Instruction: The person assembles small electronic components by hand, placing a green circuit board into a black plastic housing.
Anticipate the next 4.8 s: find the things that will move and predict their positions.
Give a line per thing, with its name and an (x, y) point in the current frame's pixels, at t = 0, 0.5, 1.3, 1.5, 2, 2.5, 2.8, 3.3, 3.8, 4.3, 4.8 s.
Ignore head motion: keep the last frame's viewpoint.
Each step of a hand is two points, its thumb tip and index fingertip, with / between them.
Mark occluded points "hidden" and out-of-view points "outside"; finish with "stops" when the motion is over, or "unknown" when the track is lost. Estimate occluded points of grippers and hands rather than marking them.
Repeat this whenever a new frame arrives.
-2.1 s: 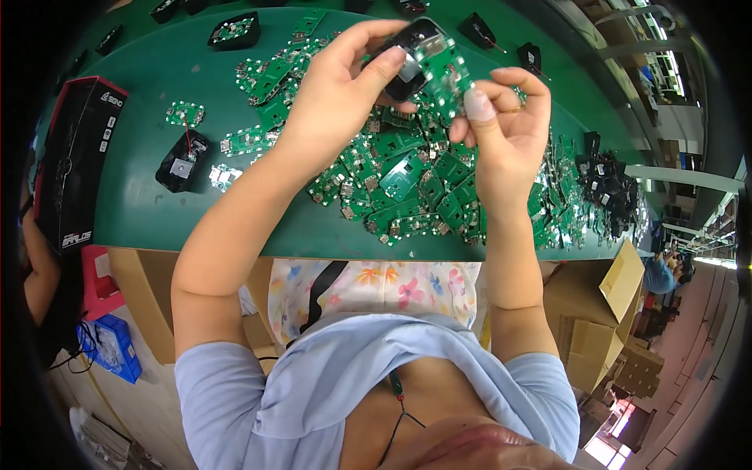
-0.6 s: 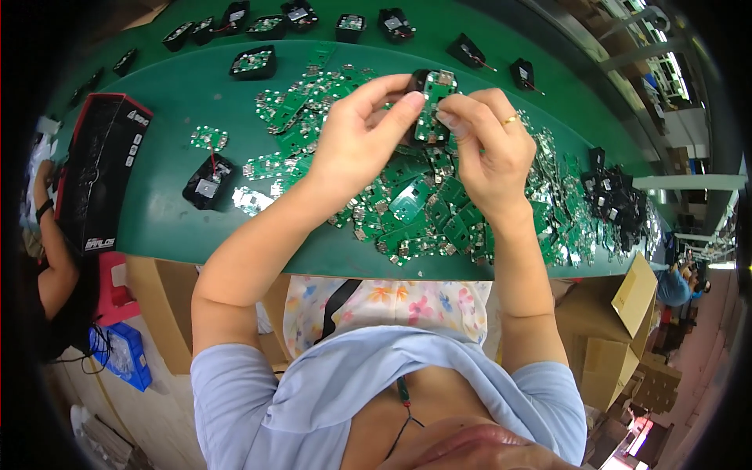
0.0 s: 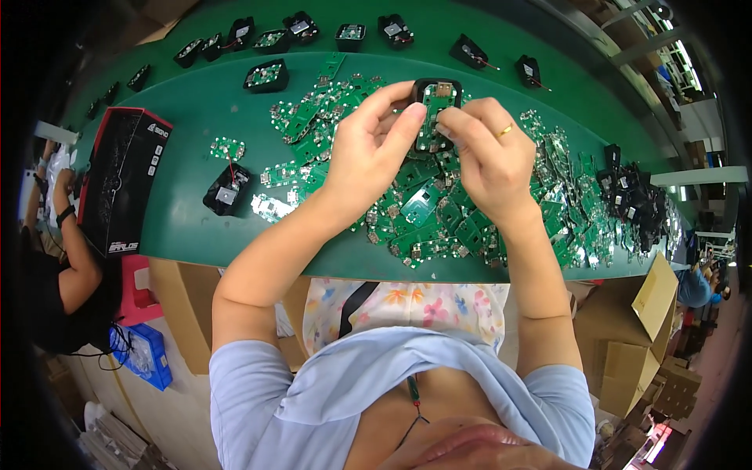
black plastic housing: (436, 113) (449, 86) (560, 94) (542, 82) stops
green circuit board: (437, 115) (449, 85) (562, 90) (543, 78) stops
black plastic housing: (240, 33) (240, 33) (210, 48) (211, 26) (409, 87) (414, 99) (406, 94) (425, 110) (432, 120) (411, 108) (411, 130)
green circuit board: hidden hidden (463, 113) (463, 113) (471, 108) (443, 69) (402, 56) (446, 78) (464, 88) (475, 120) (440, 116)
left hand: (422, 110)/(421, 87) (452, 86)/(443, 68) (213, 31)/(219, 22) (213, 14)/(211, 9) (395, 77)/(395, 75) (400, 90)/(403, 86) (395, 87)/(388, 74) (415, 101)/(418, 90) (420, 112)/(433, 110) (402, 101)/(408, 102) (417, 111)/(419, 108)
right hand: (457, 124)/(450, 115) (457, 102)/(462, 82) (565, 81)/(571, 84) (521, 90)/(521, 87) (477, 108)/(487, 100) (443, 91)/(433, 84) (460, 111)/(458, 103) (516, 64)/(501, 53) (455, 104)/(442, 101) (490, 138)/(497, 98) (463, 127)/(482, 97)

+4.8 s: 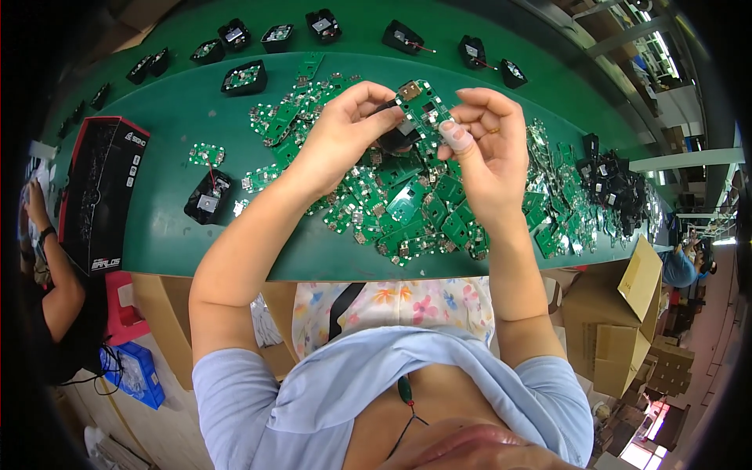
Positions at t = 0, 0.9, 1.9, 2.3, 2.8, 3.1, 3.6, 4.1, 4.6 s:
black plastic housing: (397, 127) (389, 133) (389, 145) (379, 118) (375, 115) (367, 114) (374, 111) (406, 117) (397, 112)
green circuit board: (424, 113) (418, 136) (423, 156) (411, 119) (406, 119) (407, 114) (408, 107) (411, 133) (424, 116)
left hand: (400, 109)/(402, 105) (416, 122)/(405, 116) (422, 125)/(424, 121) (408, 103)/(400, 82) (400, 103)/(396, 79) (410, 94)/(399, 73) (398, 98)/(396, 69) (411, 118)/(417, 97) (403, 100)/(383, 88)
right hand: (449, 123)/(467, 92) (431, 132)/(430, 115) (430, 130)/(437, 121) (429, 134)/(436, 131) (426, 130)/(433, 127) (427, 131)/(423, 127) (422, 119)/(436, 94) (423, 142)/(438, 106) (435, 126)/(434, 112)

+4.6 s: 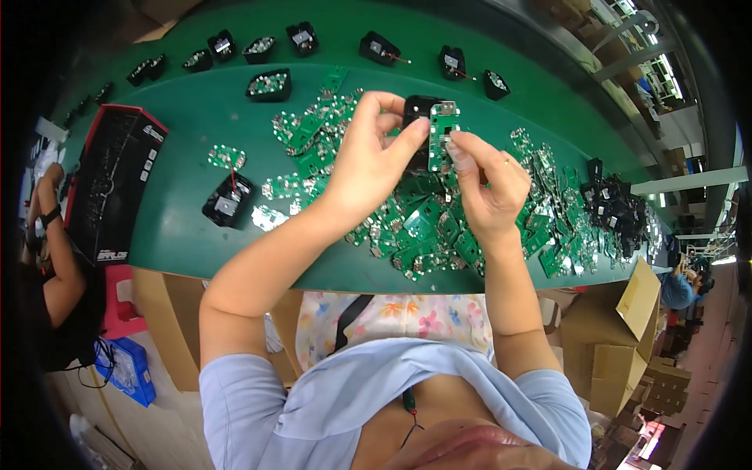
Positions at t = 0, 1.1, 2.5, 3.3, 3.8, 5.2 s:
black plastic housing: (423, 132) (502, 82) (516, 99) stops
green circuit board: (443, 136) (513, 81) (517, 94) stops
black plastic housing: (222, 46) (222, 46) (344, 66) (360, 94) (367, 103) (375, 118)
green circuit board: hidden hidden hidden (412, 81) (398, 94) (399, 125)
left hand: (426, 120)/(407, 107) outside (324, 59)/(326, 58) (353, 83)/(345, 80) (361, 89)/(359, 87) (392, 111)/(390, 104)
right hand: (454, 147)/(455, 134) (519, 81)/(532, 66) (366, 69)/(361, 63) (425, 86)/(430, 61) (415, 97)/(418, 69) (414, 123)/(419, 114)

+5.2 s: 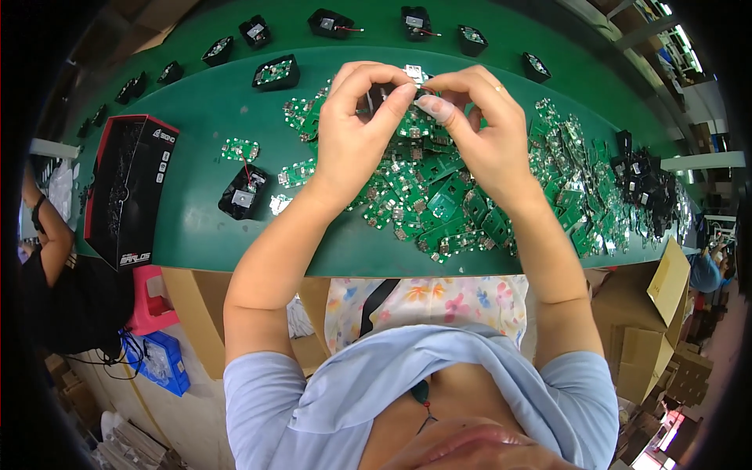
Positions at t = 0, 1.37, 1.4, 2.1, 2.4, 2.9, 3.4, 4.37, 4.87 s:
black plastic housing: (385, 99) (360, 103) (361, 103) (365, 111) (388, 95) (396, 148) (404, 115) (430, 107) (435, 98)
green circuit board: (415, 103) (385, 103) (386, 102) (385, 104) (400, 97) (387, 145) (396, 151) (433, 109) (435, 100)
left hand: (406, 89)/(403, 82) (407, 89)/(400, 68) (406, 89)/(400, 68) (408, 93)/(406, 74) (401, 84)/(390, 58) (417, 121)/(430, 102) (424, 113)/(429, 98) (436, 106)/(424, 92) (435, 95)/(425, 78)
right hand: (431, 100)/(435, 90) (434, 110)/(440, 105) (434, 110)/(440, 105) (434, 107)/(434, 108) (427, 107)/(444, 75) (451, 138)/(459, 112) (444, 150)/(443, 130) (450, 109)/(450, 103) (449, 108)/(458, 79)

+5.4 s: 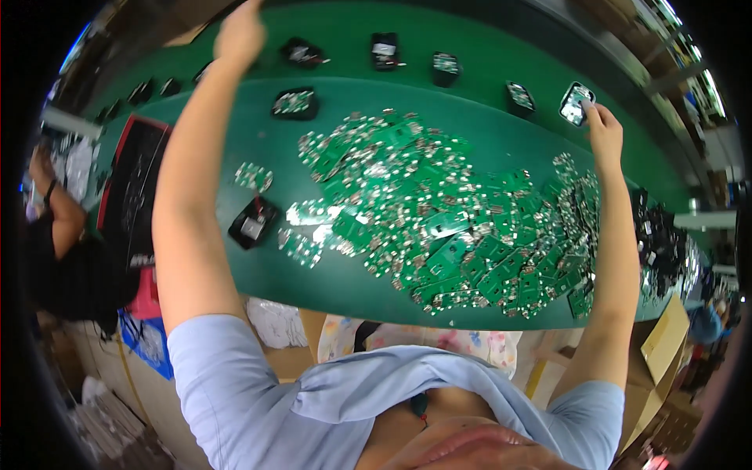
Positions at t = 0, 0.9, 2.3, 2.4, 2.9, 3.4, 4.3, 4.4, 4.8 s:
black plastic housing: (576, 105) (560, 115) stops
green circuit board: (576, 103) (562, 111) stops
black plastic housing: (249, 62) (249, 42) (432, 197) (434, 196) (434, 203) (458, 177) (425, 189) stops
green circuit board: hidden (511, 170) (469, 188) (472, 184) (459, 184) (462, 193) (448, 189) stops
left hand: (256, 14)/outside (263, 44)/(268, 44) (440, 177)/(445, 165) (439, 178)/(445, 164) (458, 177)/(448, 161) (453, 178)/(467, 165) (443, 174)/(441, 157) stops
right hand: (585, 101)/(583, 106) (526, 175)/(530, 159) (500, 201)/(520, 178) (501, 198)/(521, 173) (480, 196)/(492, 176) (480, 188)/(487, 187) (475, 209)/(472, 204) (473, 209)/(471, 204) (468, 205)/(468, 202)

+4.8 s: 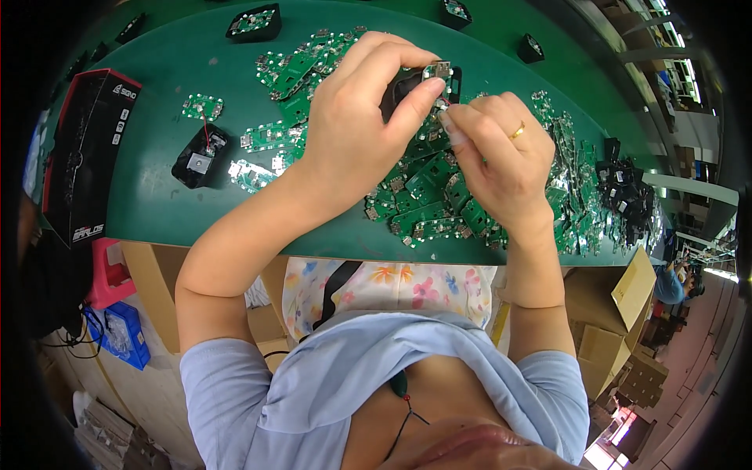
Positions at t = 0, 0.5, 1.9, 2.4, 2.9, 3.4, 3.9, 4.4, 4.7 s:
black plastic housing: (417, 94) (419, 91) (433, 86) (436, 84) (427, 62) (419, 61) (425, 61) (423, 65) (428, 72)
green circuit board: (434, 101) (437, 96) (467, 82) (440, 86) (429, 64) (422, 63) (426, 62) (446, 55) (433, 71)
left hand: (428, 80)/(428, 60) (437, 89)/(430, 68) (438, 81)/(426, 71) (441, 86)/(420, 66) (427, 59)/(407, 45) (416, 58)/(397, 44) (426, 71)/(403, 46) (426, 74)/(400, 47) (429, 80)/(401, 53)
right hand: (455, 122)/(458, 116) (455, 124)/(460, 121) (476, 97)/(476, 88) (459, 100)/(457, 89) (444, 79)/(446, 77) (443, 74)/(441, 68) (450, 76)/(447, 64) (458, 68)/(458, 60) (457, 80)/(456, 70)

